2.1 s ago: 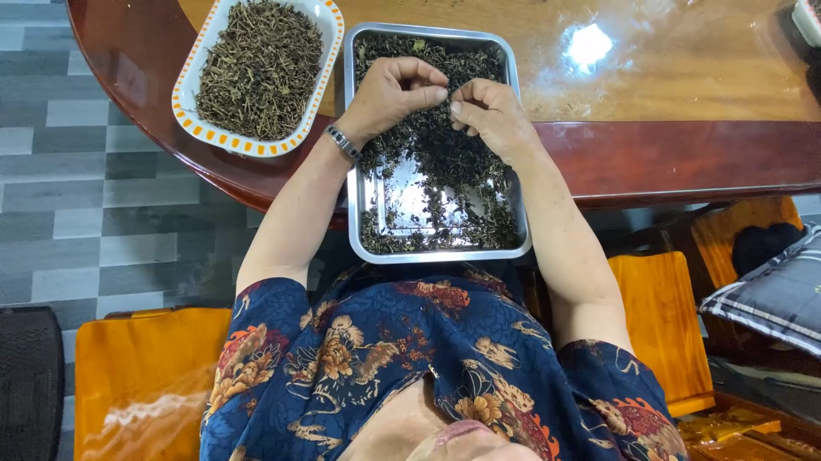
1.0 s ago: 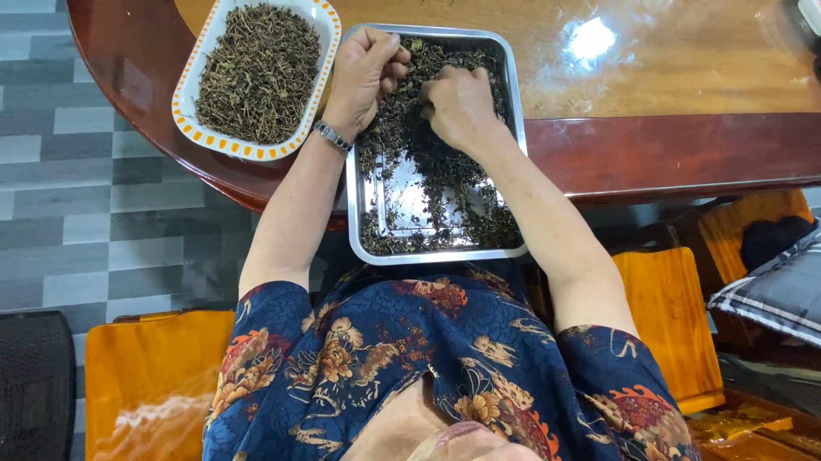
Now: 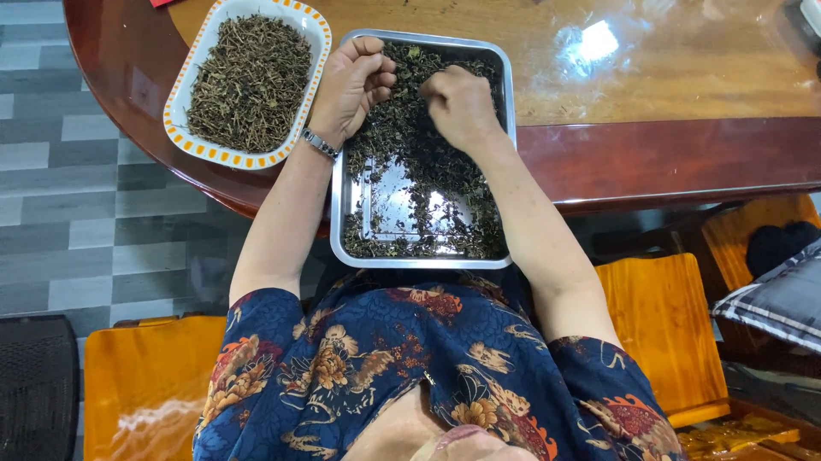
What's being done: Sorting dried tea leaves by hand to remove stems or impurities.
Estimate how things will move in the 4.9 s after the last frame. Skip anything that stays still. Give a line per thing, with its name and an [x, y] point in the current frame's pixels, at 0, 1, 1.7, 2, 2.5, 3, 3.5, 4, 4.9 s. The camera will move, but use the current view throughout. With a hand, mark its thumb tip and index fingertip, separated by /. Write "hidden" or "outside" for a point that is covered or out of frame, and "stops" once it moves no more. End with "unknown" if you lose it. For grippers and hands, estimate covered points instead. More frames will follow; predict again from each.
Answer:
left hand: [383, 57]/[380, 50] [391, 52]/[394, 53] [421, 90]/[420, 88] [403, 65]/[395, 67] [385, 43]/[379, 57] [389, 45]/[382, 62] [388, 41]/[379, 61] [385, 41]/[380, 58] [371, 41]/[377, 38]
right hand: [436, 96]/[420, 97] [411, 103]/[414, 103] [423, 92]/[418, 92] [429, 148]/[455, 85] [416, 98]/[422, 75] [460, 109]/[453, 113] [429, 137]/[432, 142] [415, 126]/[418, 132] [398, 92]/[394, 96]

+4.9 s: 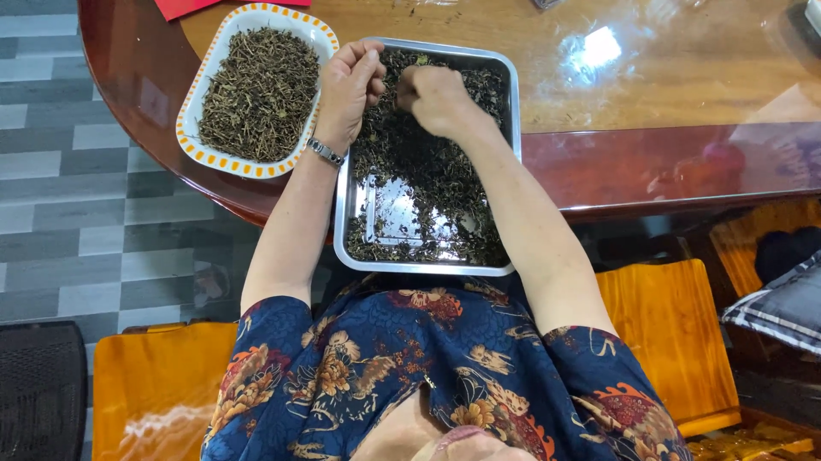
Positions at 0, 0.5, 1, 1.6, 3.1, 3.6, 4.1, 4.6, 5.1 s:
left hand: [377, 53]/[383, 50] [378, 55]/[383, 49] [390, 64]/[395, 60] [392, 63]/[396, 60] [394, 73]/[394, 66] [388, 66]/[388, 73] [413, 102]/[412, 104] [418, 124]/[414, 129] [411, 90]/[411, 100]
right hand: [403, 102]/[399, 106] [380, 117]/[390, 105] [434, 111]/[414, 112] [385, 135]/[389, 93] [387, 122]/[405, 102] [426, 110]/[417, 107] [429, 96]/[433, 96] [423, 106]/[425, 102] [423, 99]/[424, 95]

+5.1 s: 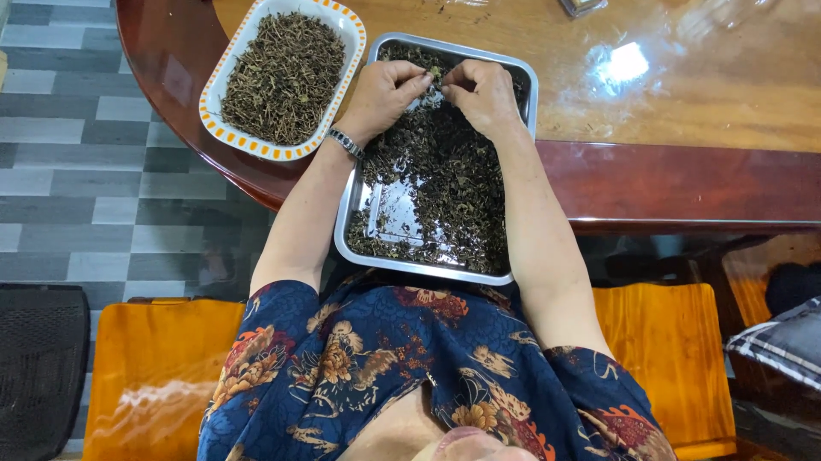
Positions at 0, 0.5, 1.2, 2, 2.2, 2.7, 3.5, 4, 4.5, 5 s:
left hand: [432, 79]/[431, 88] [433, 74]/[431, 80] [423, 73]/[430, 62] [438, 104]/[435, 112] [436, 95]/[435, 100] [434, 87]/[423, 95] [415, 53]/[408, 69] [419, 60]/[418, 67] [430, 74]/[427, 81] [433, 76]/[427, 86]
right hand: [443, 90]/[444, 86] [426, 113]/[430, 104] [442, 87]/[435, 89] [462, 73]/[447, 69] [463, 77]/[448, 71] [481, 93]/[481, 83] [462, 133]/[465, 121] [446, 85]/[444, 72] stops

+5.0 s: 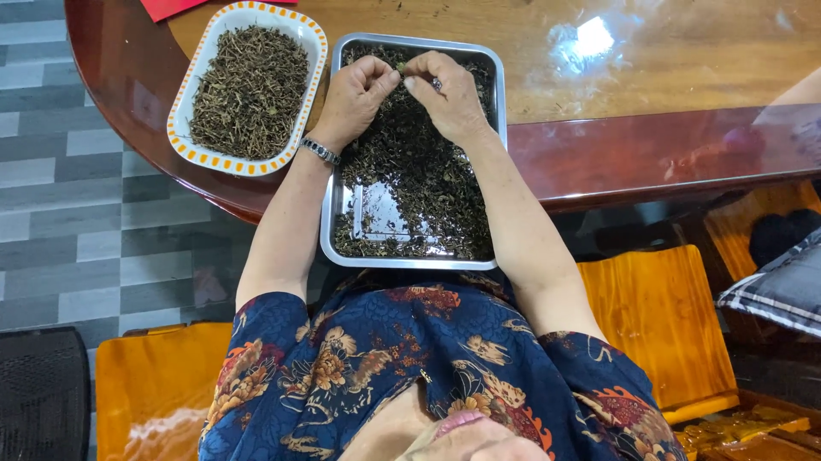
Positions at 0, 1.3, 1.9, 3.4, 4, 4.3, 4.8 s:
left hand: [399, 75]/[394, 85] [389, 72]/[391, 73] [389, 70]/[389, 73] [391, 69]/[390, 69] [359, 42]/[361, 51] [361, 44]/[362, 53] [349, 38]/[354, 52]
right hand: [407, 80]/[405, 73] [416, 78]/[426, 62] [421, 87]/[422, 85] [402, 85]/[394, 77] [353, 143]/[352, 56] [356, 127]/[351, 72] [408, 95]/[408, 87]

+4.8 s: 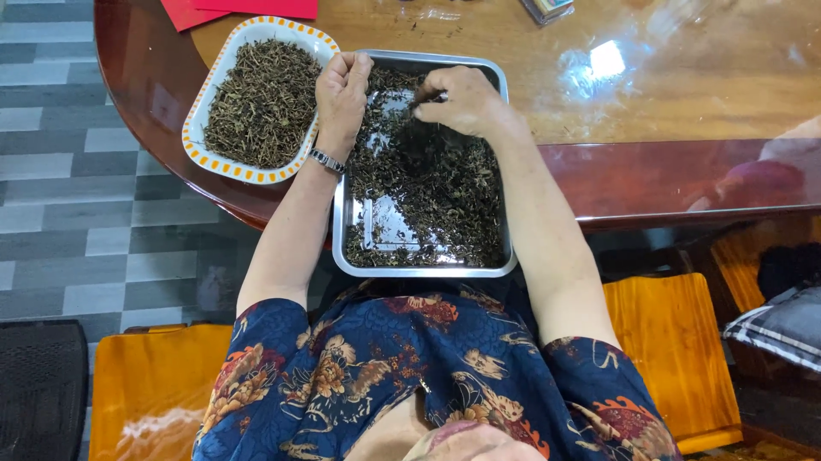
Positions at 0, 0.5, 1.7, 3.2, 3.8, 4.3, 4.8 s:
left hand: [365, 56]/[369, 69] [359, 52]/[367, 62] [357, 53]/[365, 66] [366, 57]/[375, 65] [404, 92]/[404, 92] [371, 61]/[374, 68] [354, 51]/[359, 60]
right hand: [419, 113]/[419, 105] [356, 132]/[356, 74] [367, 102]/[376, 96] [417, 112]/[415, 93] [442, 112]/[444, 115] [427, 143]/[409, 119] [393, 85]/[381, 87]

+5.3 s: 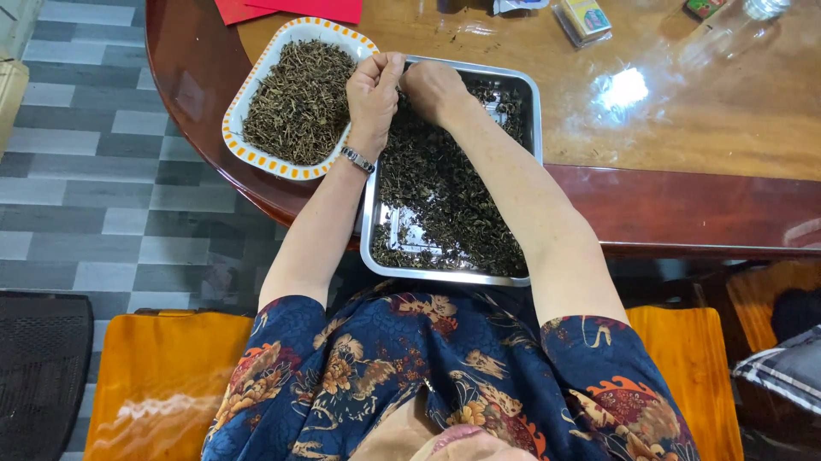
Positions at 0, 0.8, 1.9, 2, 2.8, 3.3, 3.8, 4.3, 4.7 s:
left hand: [400, 56]/[402, 63] [434, 88]/[439, 72] [419, 79]/[407, 89] [417, 78]/[405, 92] [453, 123]/[451, 100] [442, 96]/[434, 101] [423, 79]/[414, 89] [412, 76]/[420, 70] [418, 78]/[426, 77]
right hand: [420, 86]/[421, 95] [445, 101]/[449, 98] [470, 151]/[477, 139] [465, 142]/[478, 133] [452, 113]/[450, 117] [462, 163]/[491, 111] [470, 158]/[461, 139] [464, 102]/[459, 105] [410, 198]/[401, 127]

